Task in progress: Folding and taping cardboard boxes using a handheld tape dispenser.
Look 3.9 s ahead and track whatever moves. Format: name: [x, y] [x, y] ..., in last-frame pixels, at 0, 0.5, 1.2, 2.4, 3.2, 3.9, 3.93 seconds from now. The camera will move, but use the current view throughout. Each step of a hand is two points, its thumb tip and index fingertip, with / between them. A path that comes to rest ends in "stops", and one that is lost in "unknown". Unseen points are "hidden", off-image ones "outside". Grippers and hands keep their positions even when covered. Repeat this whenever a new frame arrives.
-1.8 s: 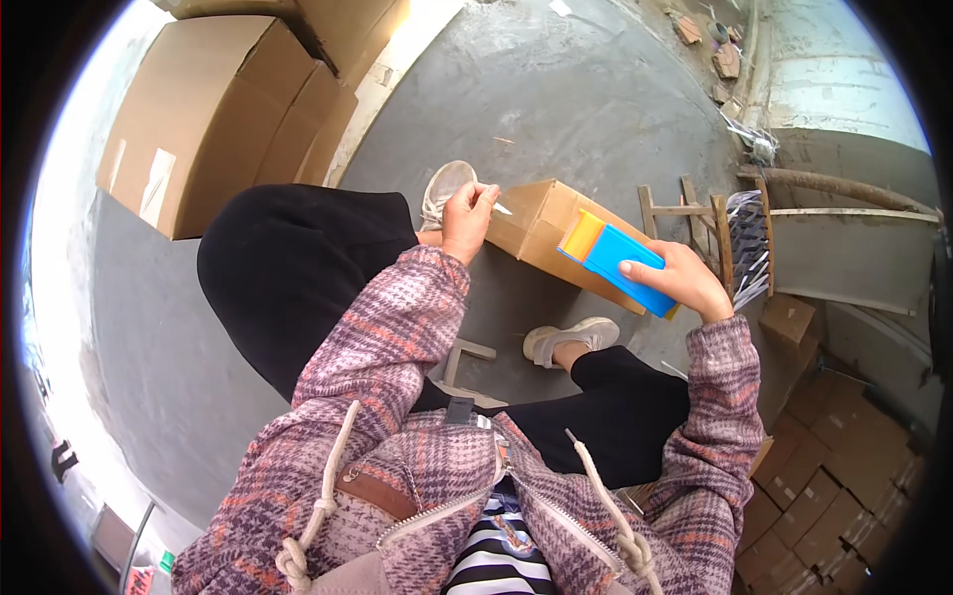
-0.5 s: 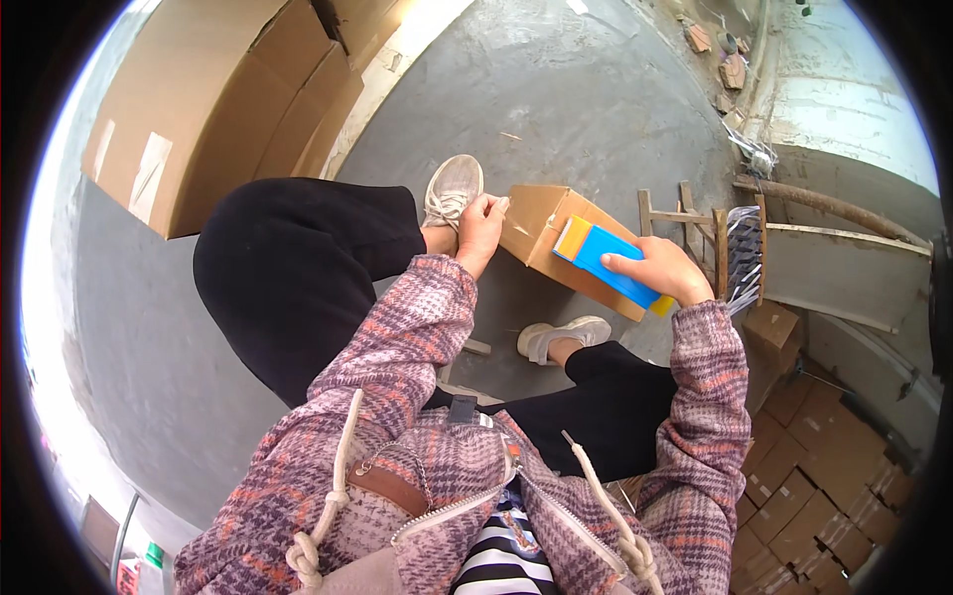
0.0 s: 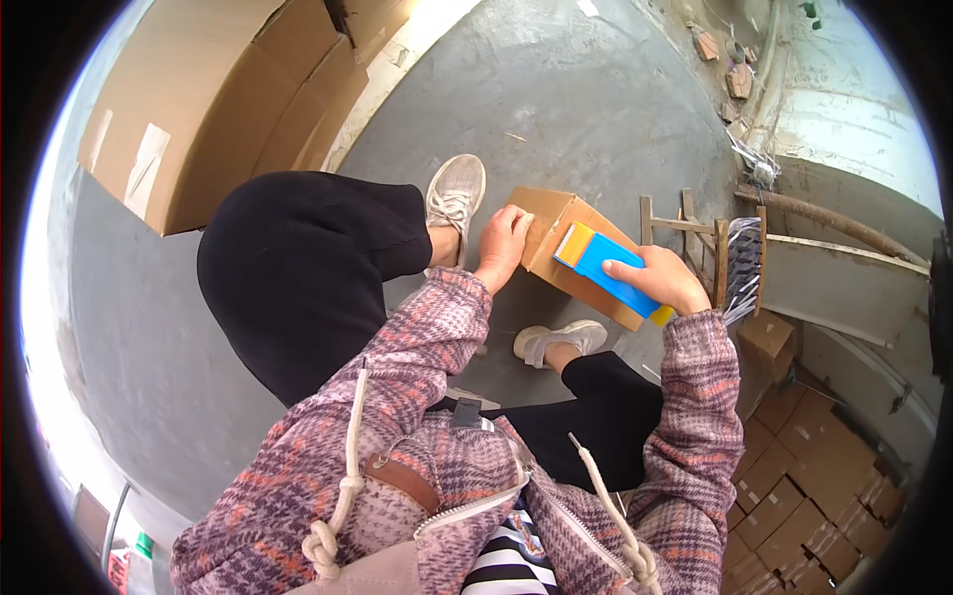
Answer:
small brown cardboard box: [572, 253] [574, 261] [599, 267] [636, 284] [642, 285] stops
blue and orange tape dispenser: [609, 271] [609, 268] [610, 270] [645, 305] [675, 325] [670, 319] [669, 318]
left hand: [529, 218]/[522, 221] [551, 239]/[546, 212] [543, 211]/[520, 193] [606, 257]/[621, 220] [608, 268]/[618, 223] [591, 249]/[605, 212] [589, 249]/[604, 211]
right hand: [607, 267]/[634, 271] [604, 266]/[630, 265] [604, 269]/[625, 269] [646, 303]/[652, 299] [678, 329]/[677, 325] [672, 325]/[673, 315] [672, 324]/[673, 314]

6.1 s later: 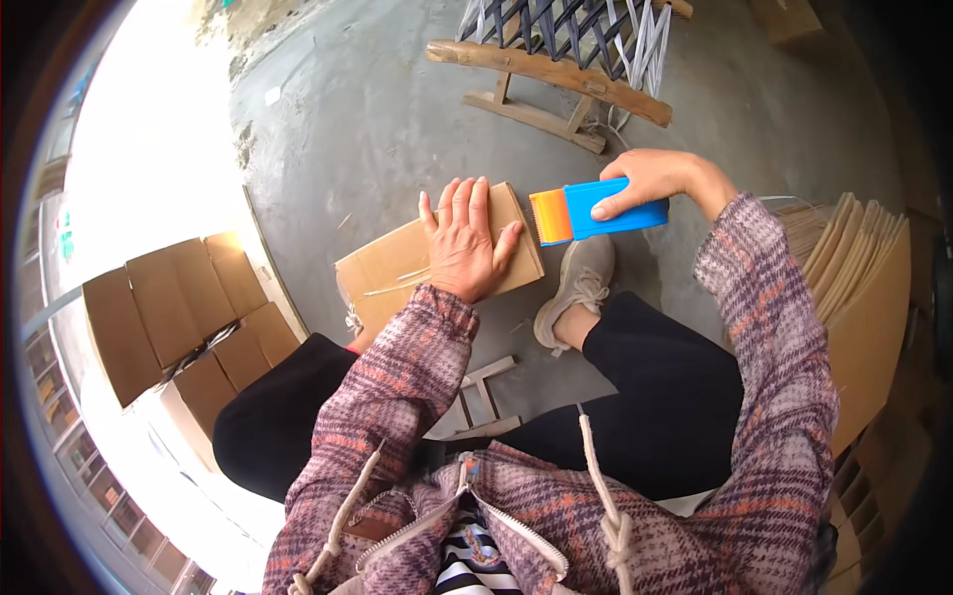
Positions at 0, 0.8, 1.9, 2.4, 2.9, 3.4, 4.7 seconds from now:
small brown cardboard box: [438, 260] [441, 258] [420, 272] [416, 269] [422, 268] [418, 277] [431, 265]
blue and orange tape dispenser: [599, 210] [609, 207] [577, 229] [609, 224] [555, 227] [593, 214] [572, 28]
left hand: [518, 226]/[481, 181] [524, 229]/[482, 180] [503, 246]/[490, 193] [502, 247]/[491, 194] [506, 246]/[480, 189] [515, 241]/[487, 186] [360, 270]/[365, 264]
right hand: [601, 218]/[625, 202] [611, 218]/[620, 196] [575, 239]/[598, 219] [610, 234]/[618, 217] [536, 237]/[572, 215] [576, 224]/[606, 198] [485, 187]/[506, 143]

